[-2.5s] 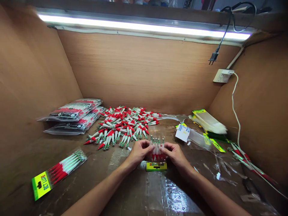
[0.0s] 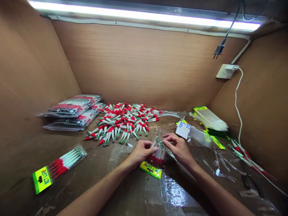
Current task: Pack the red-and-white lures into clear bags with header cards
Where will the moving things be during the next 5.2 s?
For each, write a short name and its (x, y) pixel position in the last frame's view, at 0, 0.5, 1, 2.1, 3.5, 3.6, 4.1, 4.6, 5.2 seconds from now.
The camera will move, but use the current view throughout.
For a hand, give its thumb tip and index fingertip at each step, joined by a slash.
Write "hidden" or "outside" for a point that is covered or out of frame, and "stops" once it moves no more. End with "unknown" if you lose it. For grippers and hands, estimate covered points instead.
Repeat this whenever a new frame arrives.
clear bag of lures with yellow header card: (155, 158) (159, 159) (152, 139) (158, 151) (153, 151) (153, 151) (149, 153) (145, 163) (147, 159)
left hand: (159, 148)/(157, 151) (162, 152)/(160, 153) (150, 143)/(156, 142) (158, 144)/(158, 143) (151, 148)/(153, 144) (151, 150)/(151, 147) (150, 150)/(149, 146) (151, 157)/(151, 153) (149, 164)/(151, 160)
right hand: (164, 140)/(164, 144) (170, 135)/(170, 126) (171, 143)/(170, 143) (160, 144)/(157, 142) (163, 145)/(163, 149) (163, 147)/(162, 149) (162, 147)/(160, 146) (161, 149)/(160, 139) (161, 155)/(160, 153)

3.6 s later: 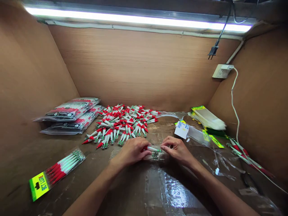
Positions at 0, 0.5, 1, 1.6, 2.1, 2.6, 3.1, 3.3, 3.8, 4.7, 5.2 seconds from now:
clear bag of lures with yellow header card: (152, 152) (148, 155) (144, 165) (147, 160) stops
left hand: (150, 151)/(150, 148) (149, 151)/(148, 148) (150, 159)/(150, 155) (148, 166)/(151, 161) (149, 166)/(151, 161) (149, 166)/(151, 161) (148, 167)/(151, 161) (148, 167)/(151, 161) (149, 170)/(152, 159) stops
right hand: (162, 148)/(161, 150) (161, 148)/(159, 147) (160, 150)/(159, 140) (160, 156)/(159, 155) (160, 154)/(157, 153) (160, 155)/(157, 153) (160, 153)/(158, 151) (160, 153)/(158, 151) (159, 151)/(155, 151) (167, 156)/(158, 155) (163, 155)/(159, 155)

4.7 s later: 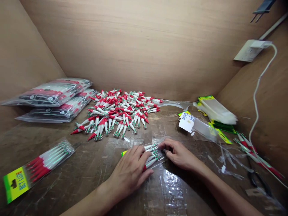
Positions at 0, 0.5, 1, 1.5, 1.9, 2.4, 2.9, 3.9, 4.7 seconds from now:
clear bag of lures with yellow header card: (147, 156) (145, 157) (145, 156) (144, 157) (145, 156) (144, 156) (144, 156) (144, 157) (143, 162)
left hand: (150, 169)/(151, 156) (148, 167)/(151, 154) (149, 167)/(151, 154) (150, 169)/(150, 154) (149, 168)/(150, 154) (149, 168)/(150, 154) (149, 168)/(150, 153) (148, 168)/(149, 154) (146, 153)/(144, 134)
right hand: (169, 152)/(159, 151) (165, 151)/(160, 150) (161, 146)/(160, 146) (163, 144)/(161, 144) (162, 144)/(160, 144) (159, 147)/(157, 145) (160, 147)/(157, 145) (159, 146)/(154, 145) (155, 143)/(153, 148)

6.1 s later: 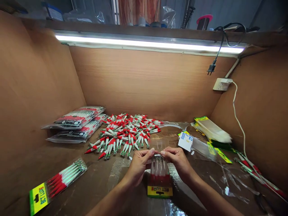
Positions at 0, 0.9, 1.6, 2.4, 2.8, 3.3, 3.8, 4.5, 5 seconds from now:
clear bag of lures with yellow header card: (160, 176) (161, 181) (158, 185) (159, 176) (164, 181) (161, 192) (162, 192) (163, 192) (164, 196)
left hand: (155, 150)/(159, 153) (156, 153)/(159, 158) (156, 156)/(160, 159) (154, 150)/(155, 146) (159, 154)/(160, 150) (159, 162)/(158, 166) (160, 165)/(158, 168) (162, 182)/(161, 161) (160, 181)/(160, 169)
right hand: (161, 151)/(162, 159) (162, 156)/(164, 161) (156, 153)/(154, 154) unknown

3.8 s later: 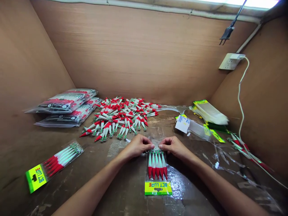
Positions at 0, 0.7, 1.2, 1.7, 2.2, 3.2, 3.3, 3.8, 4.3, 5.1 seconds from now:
clear bag of lures with yellow header card: (157, 170) (158, 169) (158, 171) (156, 175) (156, 177) (156, 164) (154, 167) (66, 170) (47, 158) (47, 158)
folded white card with blue writing: (183, 124) (183, 124) (183, 124) (183, 124) (183, 124) (183, 124) (183, 124) (183, 119) (139, 158) (140, 154)
left hand: (156, 146)/(154, 148) (157, 161)/(156, 143) (155, 160)/(156, 150) (155, 161)/(157, 162) (154, 162)/(154, 164) (159, 146)/(158, 154) (157, 147)/(155, 155) (74, 156)/(68, 144) (87, 153)/(78, 135) (138, 167)/(141, 142)
right hand: (158, 146)/(160, 149) (160, 147)/(160, 149) (165, 153)/(160, 152) (171, 161)/(163, 158) (173, 169)/(163, 165) (169, 154)/(163, 148) (169, 153)/(163, 148) (182, 135)/(184, 125) (157, 153)/(153, 148) (133, 125)/(132, 126)

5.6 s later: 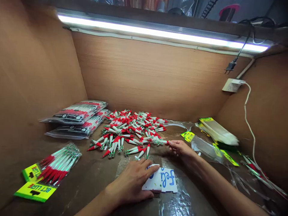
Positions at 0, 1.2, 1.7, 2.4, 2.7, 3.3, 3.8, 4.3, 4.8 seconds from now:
folded white card with blue writing: (160, 179) (161, 181) (166, 178) (166, 185) (166, 187) (166, 186) (165, 183) (161, 182) (165, 182)
red-and-white lure: (161, 142) (166, 143) (181, 180) (171, 194) stops
red-and-white lure: hidden (156, 153) (156, 153) (156, 153) (151, 152) (180, 146) (173, 183) (170, 180) hidden
left hand: (154, 199)/(161, 168) (155, 193)/(158, 163) (156, 193)/(162, 165) (160, 203)/(164, 170) (160, 206)/(164, 171) (162, 204)/(165, 172) (161, 200)/(165, 169) stops
right hand: (169, 141)/(167, 146) (172, 146)/(167, 150) (187, 180)/(184, 180) (171, 175)/(169, 176) (150, 150)/(153, 153) (182, 151)/(177, 150) (178, 185)/(174, 184) (171, 183)/(168, 188) (169, 162)/(163, 155)

